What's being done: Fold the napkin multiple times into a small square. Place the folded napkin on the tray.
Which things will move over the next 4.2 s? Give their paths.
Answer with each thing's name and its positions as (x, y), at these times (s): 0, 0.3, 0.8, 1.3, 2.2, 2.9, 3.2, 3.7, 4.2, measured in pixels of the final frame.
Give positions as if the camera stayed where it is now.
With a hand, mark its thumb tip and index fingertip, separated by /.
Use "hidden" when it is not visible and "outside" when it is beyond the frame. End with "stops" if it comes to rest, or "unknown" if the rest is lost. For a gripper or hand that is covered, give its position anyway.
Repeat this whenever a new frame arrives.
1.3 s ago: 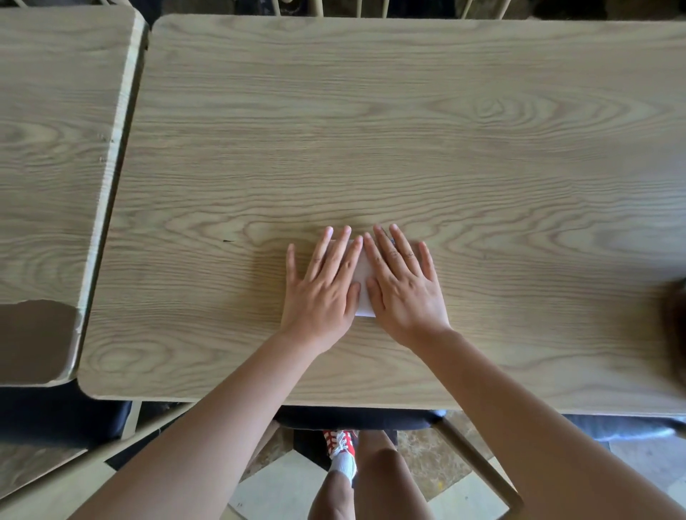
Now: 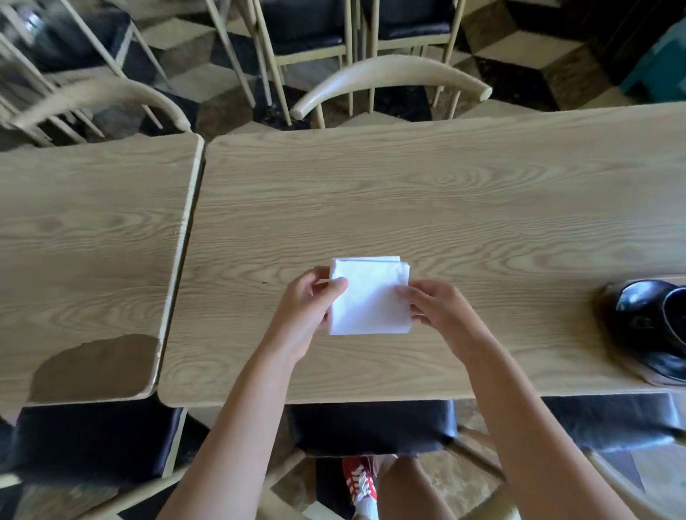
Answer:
white cloth napkin: (370, 296) (413, 289) (607, 376) hidden outside outside outside outside outside
left hand: (349, 282)/(348, 280) (366, 263)/(382, 258) (452, 286)/(467, 281) outside outside outside outside outside outside
right hand: (396, 289)/(390, 291) (450, 267)/(452, 270) (658, 313)/(674, 333) unknown

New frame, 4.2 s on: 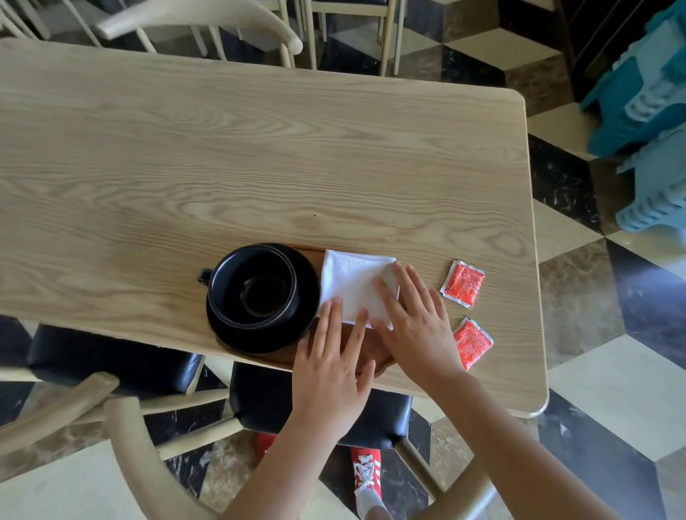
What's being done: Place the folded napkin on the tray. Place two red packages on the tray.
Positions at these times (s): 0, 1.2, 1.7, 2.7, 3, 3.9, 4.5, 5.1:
small red packet: (463, 283) (572, 214) hidden hidden hidden (361, 215) (346, 347) (346, 355)
small red packet: (471, 342) (475, 256) hidden hidden hidden (362, 214) (347, 347) (347, 354)
left hand: (370, 363)/(358, 314) (484, 263)/(479, 260) unknown
right hand: (379, 320)/(382, 282) (574, 225)/(576, 213) unknown

